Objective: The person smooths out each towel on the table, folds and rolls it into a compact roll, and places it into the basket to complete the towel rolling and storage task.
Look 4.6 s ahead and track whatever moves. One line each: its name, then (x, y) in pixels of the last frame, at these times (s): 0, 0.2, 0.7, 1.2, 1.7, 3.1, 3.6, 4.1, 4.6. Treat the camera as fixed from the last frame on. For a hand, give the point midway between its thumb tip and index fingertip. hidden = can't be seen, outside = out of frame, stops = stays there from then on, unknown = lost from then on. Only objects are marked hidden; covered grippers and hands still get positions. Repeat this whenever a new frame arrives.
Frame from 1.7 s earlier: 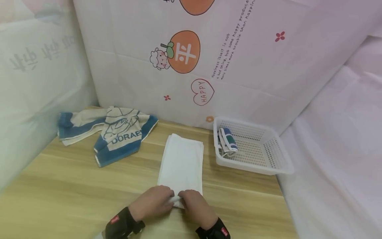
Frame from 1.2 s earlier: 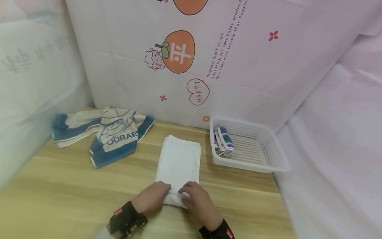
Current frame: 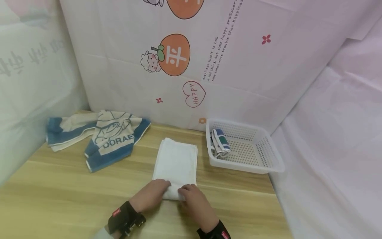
white towel: (176, 167) (176, 167) (176, 174) (176, 172) (175, 179) (173, 181) (173, 180) (171, 182) (171, 176)
left hand: (171, 189) (172, 188) (171, 194) (174, 192) (173, 190) (171, 188) (173, 184) (173, 177) (172, 175)
right hand: (183, 196) (184, 193) (180, 193) (184, 195) (182, 192) (182, 187) (180, 187) (180, 183) (178, 177)

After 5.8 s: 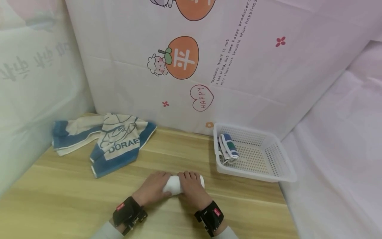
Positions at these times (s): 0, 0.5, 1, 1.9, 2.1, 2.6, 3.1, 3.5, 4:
white towel: (174, 185) (188, 182) (242, 168) (246, 142) (244, 145) (238, 148) (238, 152) stops
blue and cream Doraemon towel: (111, 138) (111, 138) (111, 138) (111, 138) (111, 138) (111, 138) (111, 138) (111, 136) (119, 140)
left hand: (176, 186) (188, 183) (222, 160) (230, 170) (230, 170) (229, 168) (173, 158) (125, 164) (143, 178)
right hand: (182, 186) (195, 188) (241, 174) (253, 146) (248, 150) (242, 154) (241, 134) (193, 159) (153, 192)

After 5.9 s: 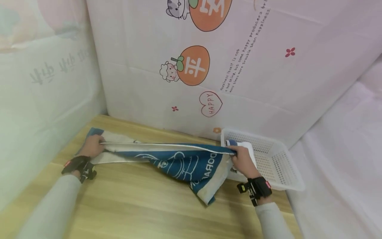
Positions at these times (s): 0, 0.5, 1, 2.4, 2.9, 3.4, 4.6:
blue and cream Doraemon towel: (170, 163) (168, 135) (143, 186) (146, 191) (149, 189) stops
left hand: (106, 142) (80, 109) unknown
right hand: (232, 149) (254, 134) (218, 218) (203, 183) (204, 184) (204, 184) (209, 166)

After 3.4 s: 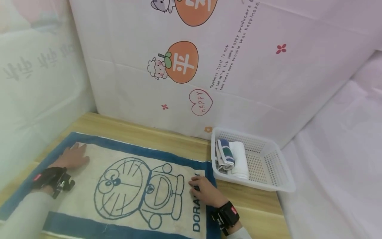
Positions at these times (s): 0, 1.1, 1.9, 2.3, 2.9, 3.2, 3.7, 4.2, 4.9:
blue and cream Doraemon towel: (134, 190) (134, 191) (134, 191) (133, 190) (135, 180) (136, 168) (133, 165) (128, 170) (129, 170)
left hand: (90, 150) (89, 138) (90, 142) (82, 134) (70, 124) (66, 114) (54, 131) (37, 175) (54, 169)
right hand: (193, 186) (199, 167) (198, 176) (200, 173) (209, 149) (212, 137) (209, 152) (206, 184) (210, 184)

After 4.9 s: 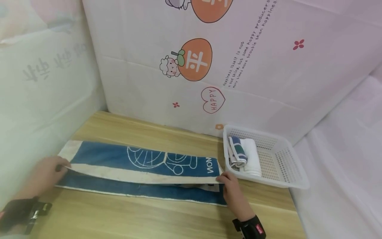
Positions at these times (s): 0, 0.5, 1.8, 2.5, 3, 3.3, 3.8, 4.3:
left hand: (72, 169) (70, 174) (78, 143) (89, 146) stops
right hand: (225, 182) (217, 197) (225, 182) (213, 177) (215, 179) (215, 177) (222, 176) (221, 182)

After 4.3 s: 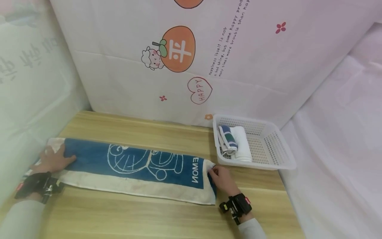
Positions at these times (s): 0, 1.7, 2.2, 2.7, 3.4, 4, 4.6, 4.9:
blue and cream Doraemon towel: (130, 169) (128, 168) (128, 168) (128, 169) (129, 170) (154, 167) (155, 166) (166, 170)
right hand: (213, 173) (204, 179) (204, 180) (204, 180) (202, 175) (179, 168) (180, 167) (193, 158)

